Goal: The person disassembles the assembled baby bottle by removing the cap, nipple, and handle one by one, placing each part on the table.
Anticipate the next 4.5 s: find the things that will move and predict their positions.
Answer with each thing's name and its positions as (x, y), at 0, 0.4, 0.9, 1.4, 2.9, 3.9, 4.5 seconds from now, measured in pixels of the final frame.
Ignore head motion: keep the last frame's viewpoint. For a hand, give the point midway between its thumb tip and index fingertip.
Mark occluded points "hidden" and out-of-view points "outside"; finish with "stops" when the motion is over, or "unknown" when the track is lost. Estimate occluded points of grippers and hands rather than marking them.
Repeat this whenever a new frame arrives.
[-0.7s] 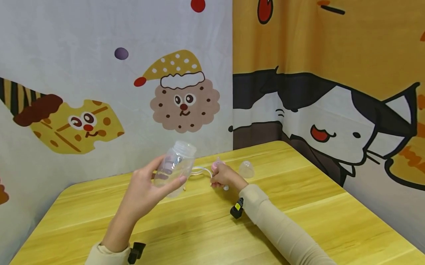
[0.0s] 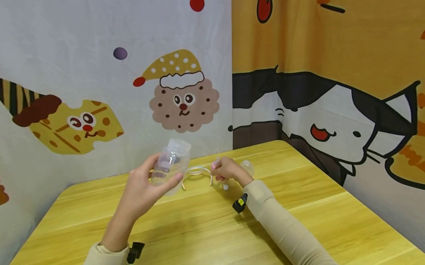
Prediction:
clear plastic baby bottle body: (170, 166) (166, 164) (156, 162) (147, 162) (157, 175) (154, 179) (153, 180)
left hand: (176, 166) (170, 165) (159, 162) (149, 162) (158, 171) (155, 175) (155, 178)
right hand: (213, 175) (213, 172) (213, 172) (211, 173) (210, 147) (200, 151) (201, 151)

